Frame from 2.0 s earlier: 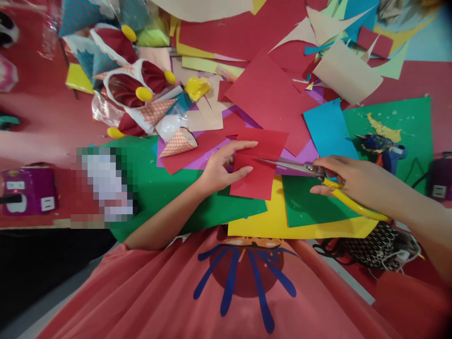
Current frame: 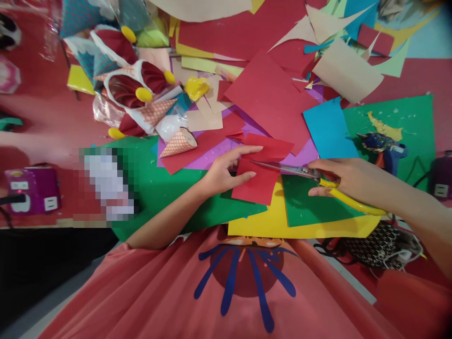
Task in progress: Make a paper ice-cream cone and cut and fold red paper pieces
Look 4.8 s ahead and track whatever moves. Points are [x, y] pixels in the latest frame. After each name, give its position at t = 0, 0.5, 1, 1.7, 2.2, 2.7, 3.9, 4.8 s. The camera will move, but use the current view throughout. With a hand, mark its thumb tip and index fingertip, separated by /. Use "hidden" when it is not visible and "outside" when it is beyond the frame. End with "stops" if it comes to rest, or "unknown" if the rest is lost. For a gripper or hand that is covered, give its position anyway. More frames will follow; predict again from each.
scissors with red and yellow handles: [318, 175] [317, 176] [313, 176] [312, 176] [309, 170] [315, 110] [304, 110] [304, 110]
red paper square: [258, 177] [257, 178] [259, 178] [258, 180] [254, 176] [242, 154] [254, 161] [265, 140]
red paper offcut strip: hidden hidden hidden hidden [259, 140] [228, 110] [245, 75] [245, 75]
left hand: [255, 174]/[260, 149] [256, 174]/[260, 148] [257, 176]/[263, 151] [256, 177]/[263, 150] [253, 167]/[255, 139] [238, 150]/[222, 114] [250, 156]/[248, 128] [258, 142]/[257, 140]
right hand: [305, 192]/[306, 172] [306, 193]/[305, 173] [300, 192]/[303, 175] [298, 192]/[300, 176] [298, 183]/[301, 167] [308, 130]/[310, 104] [277, 137]/[274, 123] [285, 142]/[282, 144]

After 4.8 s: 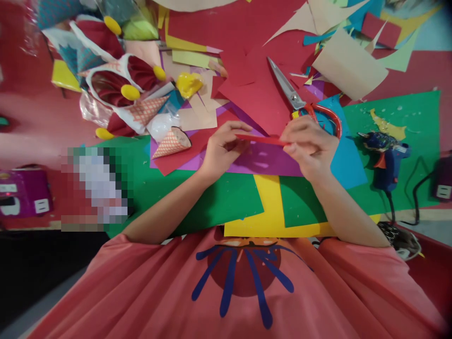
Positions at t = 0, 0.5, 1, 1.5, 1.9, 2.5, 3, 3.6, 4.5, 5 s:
red paper square: [261, 140] [246, 154] [254, 151] [253, 151] [254, 157] [255, 148] [251, 146] [248, 145] stops
left hand: [253, 143]/[254, 140] [250, 144]/[252, 129] [247, 161]/[262, 135] [258, 158]/[258, 139] [257, 157]/[256, 133] [259, 158]/[251, 120] [257, 153]/[251, 113] [254, 150]/[247, 115] [251, 148]/[248, 117] [250, 147]/[245, 119]
right hand: [282, 144]/[278, 145] [257, 175]/[251, 177] [261, 160]/[263, 161] [260, 150]/[271, 150] [258, 153]/[257, 139] [261, 145]/[271, 144] [254, 152]/[264, 159] [263, 144]/[265, 158] [257, 152]/[263, 161] [260, 153]/[263, 162]

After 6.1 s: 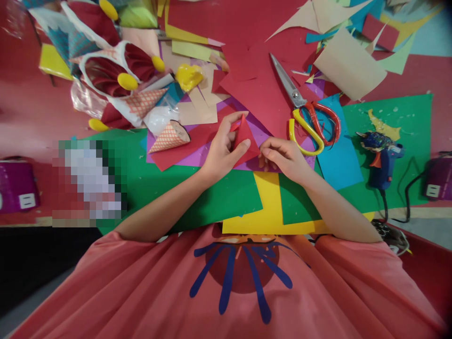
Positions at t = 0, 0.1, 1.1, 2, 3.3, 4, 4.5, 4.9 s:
red paper square: [246, 142] [246, 142] [255, 139] [262, 139] [263, 139] [263, 140] [264, 134] [264, 132]
left hand: [251, 142]/[247, 115] [251, 143]/[247, 115] [251, 142]/[243, 110] [252, 140]/[245, 121] [255, 144]/[258, 129] [255, 151]/[253, 118] [254, 145]/[249, 106] [256, 142]/[258, 140]
right hand: [261, 150]/[263, 159] [260, 150]/[263, 159] [263, 147]/[270, 152] [271, 142]/[279, 148] [272, 141]/[280, 148] [272, 141]/[280, 147] [274, 138]/[282, 145] [273, 137]/[282, 143]

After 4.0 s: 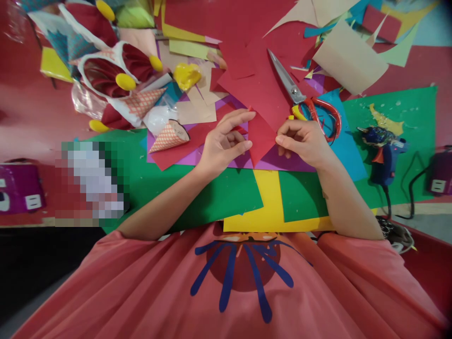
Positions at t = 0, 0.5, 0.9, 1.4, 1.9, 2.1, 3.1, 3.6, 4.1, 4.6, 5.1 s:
red paper square: [261, 137] [263, 131] [263, 129] [262, 129] [263, 129] [264, 128] [267, 126] [262, 130] [265, 123] [263, 127] [254, 127]
left hand: [253, 148]/[252, 115] [252, 142]/[246, 103] [255, 139]/[257, 137] [254, 141]/[258, 135] [257, 144]/[259, 133] [258, 147]/[261, 132] [260, 159]/[261, 115] [255, 168]/[258, 116] [253, 154]/[252, 111] [259, 157]/[257, 120] [244, 129]/[251, 120]
right hand: [271, 138]/[279, 144] [272, 135]/[281, 142] [271, 133]/[281, 140] [272, 134]/[281, 141] [272, 132]/[282, 139] [274, 130]/[282, 137] [278, 125]/[285, 134] [273, 135]/[279, 140] [274, 129]/[282, 138] [271, 131]/[281, 139] [269, 135]/[278, 141]

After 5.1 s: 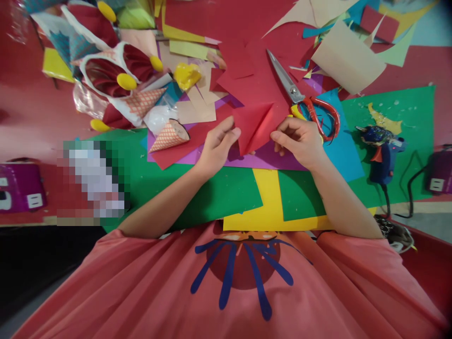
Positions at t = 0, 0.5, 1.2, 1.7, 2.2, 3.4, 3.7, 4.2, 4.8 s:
red paper square: [253, 126] [252, 123] [259, 133] [255, 137] [266, 140] [258, 142] [255, 153] [263, 133] [248, 124]
left hand: [243, 128]/[250, 119] [238, 121]/[238, 122] [256, 138]/[252, 138] [256, 143]/[254, 135] [252, 150]/[268, 135] [254, 142]/[241, 151] [255, 147]/[246, 155] [250, 138]/[236, 147] [237, 126]/[237, 111]
right hand: [268, 134]/[277, 140] [270, 131]/[281, 138] [278, 120]/[281, 128] [274, 126]/[274, 118] [271, 131]/[270, 112] [260, 142]/[276, 150] [254, 154]/[260, 160] [277, 121]/[280, 131] [272, 136]/[259, 121]

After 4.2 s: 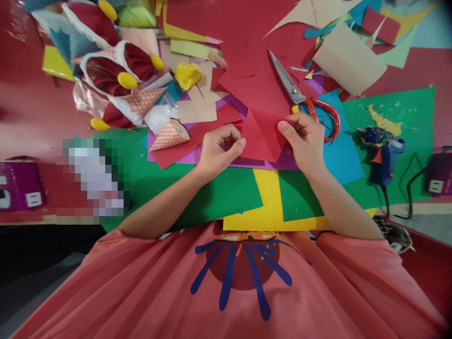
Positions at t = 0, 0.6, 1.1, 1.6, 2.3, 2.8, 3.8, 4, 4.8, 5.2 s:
red paper square: [263, 134] [249, 125] [261, 121] [259, 127] [259, 127] [259, 138] [254, 150] stops
left hand: [251, 138]/[236, 147] [238, 127]/[238, 111] [239, 138]/[239, 116] [250, 145]/[244, 129] [250, 138]/[242, 141] [251, 143]/[246, 128] [254, 143]/[255, 141] [257, 145]/[254, 143] [255, 144]/[254, 144] [253, 144]/[254, 145]
right hand: [278, 122]/[281, 131] [272, 136]/[260, 121] [272, 139]/[264, 126] [267, 141]/[262, 128] [270, 138]/[270, 141] [268, 137]/[283, 136] [256, 147]/[261, 150] stops

